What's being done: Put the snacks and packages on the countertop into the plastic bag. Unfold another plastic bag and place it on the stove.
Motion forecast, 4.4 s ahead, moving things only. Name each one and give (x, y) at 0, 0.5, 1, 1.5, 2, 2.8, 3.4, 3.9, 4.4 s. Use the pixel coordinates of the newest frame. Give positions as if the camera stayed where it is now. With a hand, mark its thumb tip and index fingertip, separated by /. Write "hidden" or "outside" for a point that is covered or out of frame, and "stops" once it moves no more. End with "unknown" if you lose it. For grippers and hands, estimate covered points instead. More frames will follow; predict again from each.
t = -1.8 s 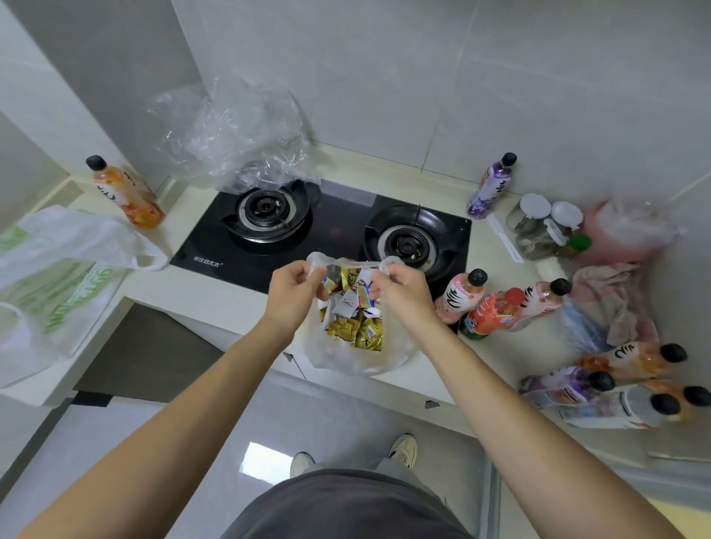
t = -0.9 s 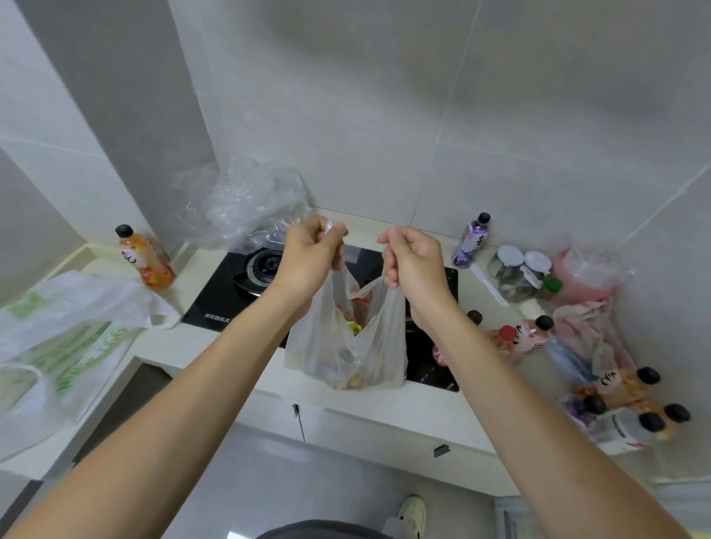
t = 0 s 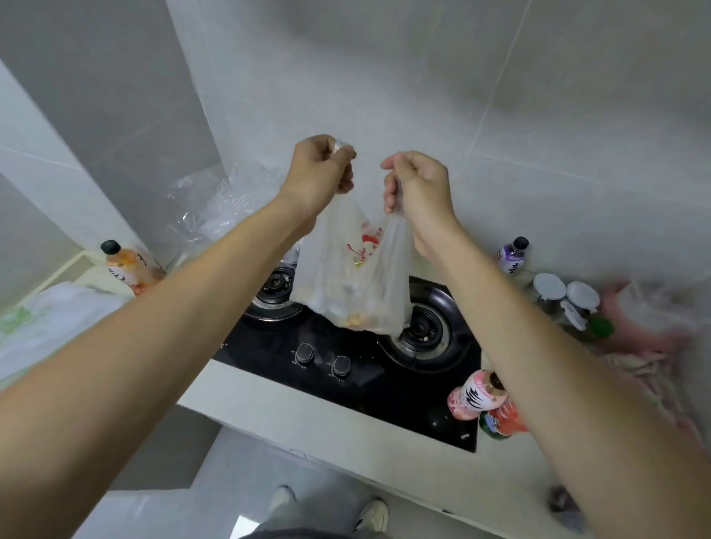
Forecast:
translucent plastic bag of snacks: (353, 272) (360, 239) (363, 221) (366, 234) (360, 238) stops
white plastic bag with green print: (50, 322) (50, 322) (50, 322) (50, 322) (50, 322) (50, 322) (9, 364) outside (40, 404)
left hand: (345, 154)/(349, 163) (360, 111)/(363, 117) (357, 126)/(360, 133) (348, 163)/(355, 160) (305, 205)/(310, 206) outside (7, 399)/outside outside (7, 399)/(1, 401)
right hand: (401, 164)/(383, 174) (391, 125)/(379, 129) (398, 139)/(383, 142) (394, 166)/(397, 187) (356, 207)/(356, 215) (98, 325)/(109, 317) (112, 359)/(116, 345) (108, 328)/(128, 344) (162, 344)/(187, 362)

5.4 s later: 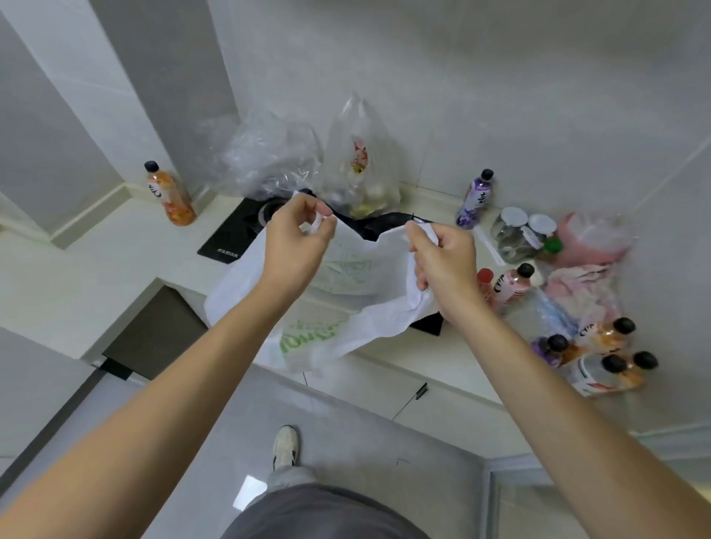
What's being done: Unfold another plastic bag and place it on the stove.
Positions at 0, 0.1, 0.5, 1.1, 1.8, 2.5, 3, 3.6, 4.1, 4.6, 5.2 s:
white plastic bag with green print: (339, 291) (356, 296) (362, 267) (330, 255) (341, 290) (356, 304) (355, 295) (355, 303) stops
left hand: (329, 220)/(329, 220) (338, 216)/(337, 216) (332, 187)/(332, 186) (314, 233)/(320, 224) (324, 296)/(324, 270) (342, 318)/(339, 284) (335, 315)/(334, 278) (332, 321)/(337, 299) (328, 327)/(335, 293) (325, 329)/(331, 291) (327, 326)/(333, 283)
right hand: (411, 225)/(421, 259) (419, 220)/(429, 255) (425, 197)/(428, 224) (383, 243)/(388, 246) (365, 308)/(384, 296) (366, 327)/(396, 305) (386, 310)/(402, 297) (376, 305)/(385, 297) (376, 300)/(383, 305) (387, 341)/(384, 288) (384, 340)/(380, 285)

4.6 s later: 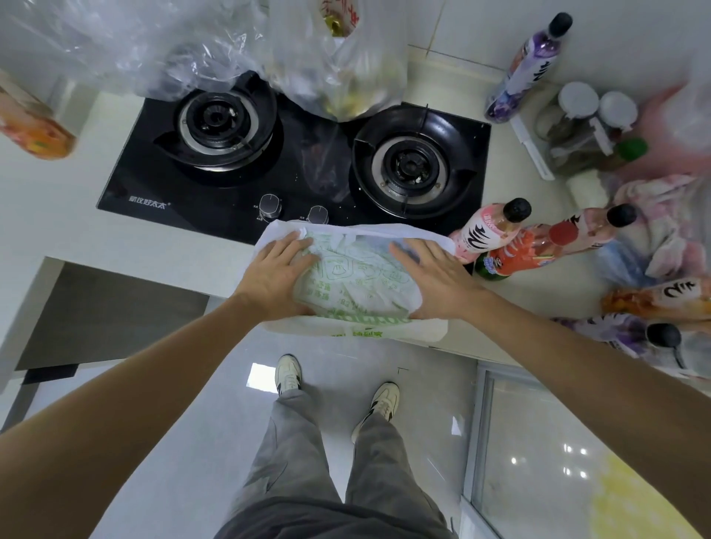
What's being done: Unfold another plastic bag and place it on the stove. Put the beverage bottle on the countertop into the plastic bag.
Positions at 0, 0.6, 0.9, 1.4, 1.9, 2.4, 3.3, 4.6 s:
pink peach drink bottle with black cap: (487, 230) (487, 230) (487, 230) (487, 230) (487, 230) (497, 229) (443, 206) (349, 271)
red and green drink bottle with red cap: (522, 251) (522, 251) (522, 251) (522, 251) (522, 251) (533, 250) (531, 217) (389, 271)
left hand: (319, 313)/(317, 254) (320, 307)/(319, 241) (324, 302)/(321, 247) (355, 293)/(347, 244) (505, 268)/(494, 217) (499, 256)/(505, 216) (471, 224)/(450, 187) (369, 250)/(344, 239)
right hand: (405, 321)/(394, 243) (399, 315)/(388, 238) (399, 312)/(391, 241) (401, 288)/(411, 242) (528, 258)/(549, 251) (511, 262)/(548, 234) (501, 230)/(550, 191) (374, 248)/(390, 242)

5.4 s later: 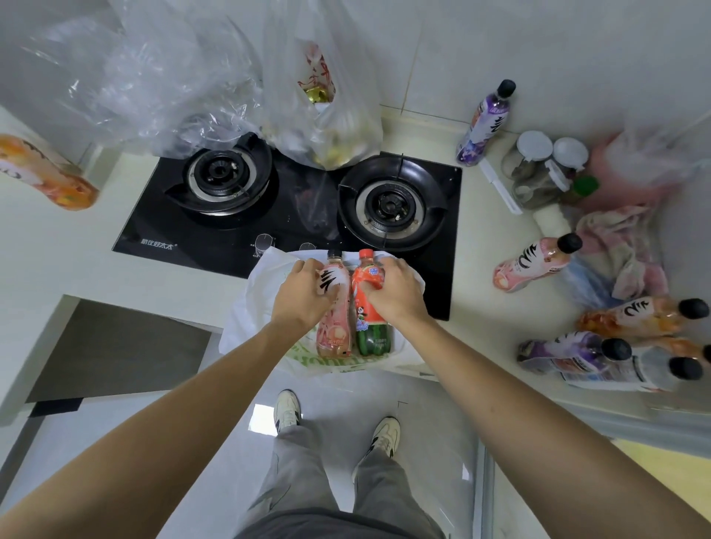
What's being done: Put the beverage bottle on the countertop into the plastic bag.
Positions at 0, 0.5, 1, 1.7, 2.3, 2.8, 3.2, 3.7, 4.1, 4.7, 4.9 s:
red and green drink bottle with red cap: (370, 306) (384, 310) (384, 310) (384, 310) (384, 310) (384, 310) (384, 310) (384, 310) (387, 306) (391, 300) (398, 305)
purple mouthwash bottle: (572, 353) (572, 353) (572, 353) (585, 355) (463, 304) (310, 303) (306, 308) (302, 304) (301, 298) (296, 306) (298, 310)
white and blue labelled drink bottle: (639, 370) (639, 370) (639, 370) (648, 370) (546, 321) (367, 297) (353, 302) (362, 305) stops
left hand: (338, 285)/(323, 267) (414, 280)/(413, 259) (597, 361)/(609, 316) (601, 387)/(602, 350) (484, 318)/(469, 288) (329, 297)/(304, 272) (324, 288)/(306, 276) (317, 285)/(294, 279) (318, 283)/(292, 276) (313, 287)/(287, 278) (311, 298)/(288, 281)
right hand: (363, 281)/(376, 266) (429, 275)/(444, 259) (654, 366)/(690, 361) (619, 373)/(671, 357) (526, 324)/(570, 294) (357, 289)/(375, 260) (340, 278)/(363, 257) (343, 277)/(370, 262) (341, 274)/(374, 262) (377, 287)/(387, 274) (405, 318)/(416, 301)

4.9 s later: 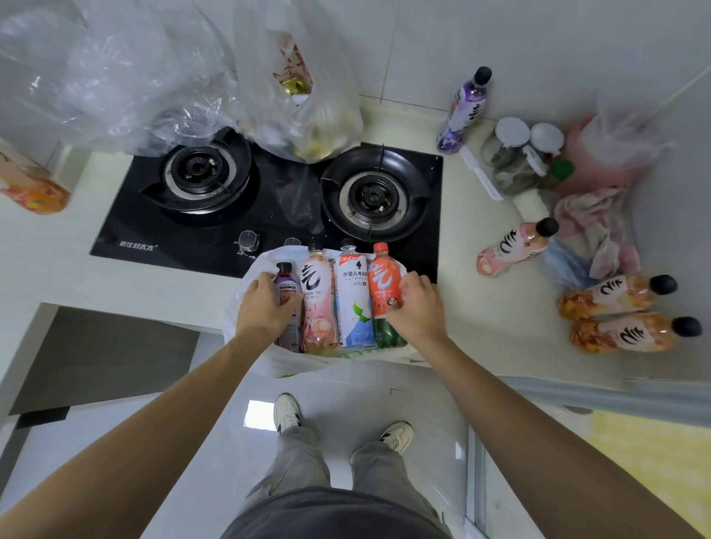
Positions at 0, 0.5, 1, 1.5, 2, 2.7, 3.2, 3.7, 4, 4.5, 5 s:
white plastic bag with green print: (322, 313) (330, 312) (330, 313) (331, 313) (327, 316) (328, 312) (320, 314) (319, 313) (328, 316) (337, 304) (348, 299)
pink peach drink bottle with black cap: (318, 300) (318, 300) (318, 300) (318, 300) (318, 300) (309, 290) (303, 286) (303, 299) (322, 307) stops
white and blue labelled drink bottle: (354, 299) (354, 299) (354, 299) (354, 299) (355, 300) (356, 308) (354, 304) (346, 287) (348, 306) (354, 303) (359, 317)
left hand: (299, 293)/(275, 277) (298, 295)/(278, 278) (312, 292)/(281, 277) (316, 295)/(282, 278) (275, 282)/(277, 275) (254, 297)/(258, 292) (249, 258)/(264, 254) (294, 267)/(265, 256) (285, 270)/(281, 269) (384, 268)/(376, 246) (393, 296)/(385, 253)
right hand: (393, 308)/(403, 290) (415, 302)/(417, 315) (406, 263)/(403, 269) (413, 247)/(413, 249) (322, 297)/(344, 269) (287, 299)/(334, 266) (288, 298)/(335, 267) (301, 300)/(335, 267) (346, 266)/(349, 274) (408, 226)/(406, 230) (427, 234)/(415, 233)

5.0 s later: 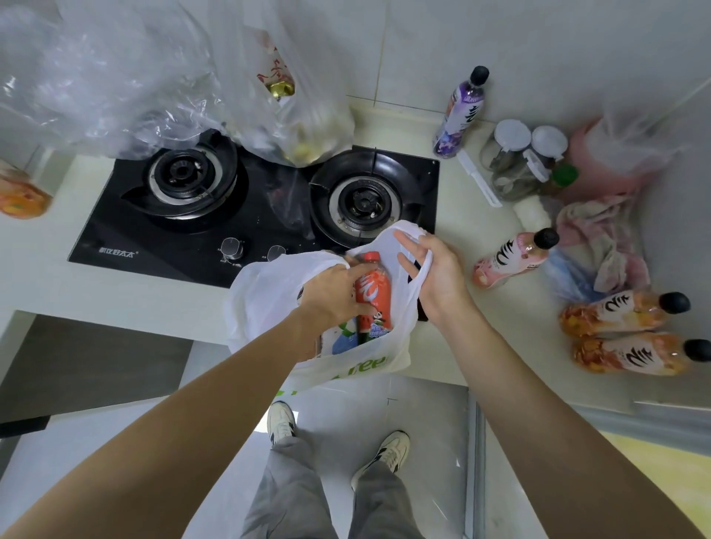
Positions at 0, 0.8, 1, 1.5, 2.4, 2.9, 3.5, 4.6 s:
white plastic bag with green print: (328, 313) (324, 331) (320, 331) (326, 329) (357, 321) (356, 324) (347, 310) (356, 318)
red and green drink bottle with red cap: (373, 296) (417, 306) stops
white and blue labelled drink bottle: (342, 331) (337, 324) (337, 324) (337, 324) (337, 324) (337, 324) (391, 293) (382, 297)
left hand: (379, 309)/(372, 263) (315, 259)/(298, 227) (286, 252)/(274, 220) (296, 236)/(281, 195) (315, 219)/(311, 182) (336, 240)/(333, 203) (395, 315)/(390, 271) (328, 279)/(339, 258)
right hand: (415, 244)/(402, 243) (404, 241)/(397, 244) (415, 243)/(406, 232) (445, 245)/(439, 222) (480, 257)/(478, 217) (452, 277)/(427, 240) (407, 278)/(408, 268) (447, 263)/(434, 242)

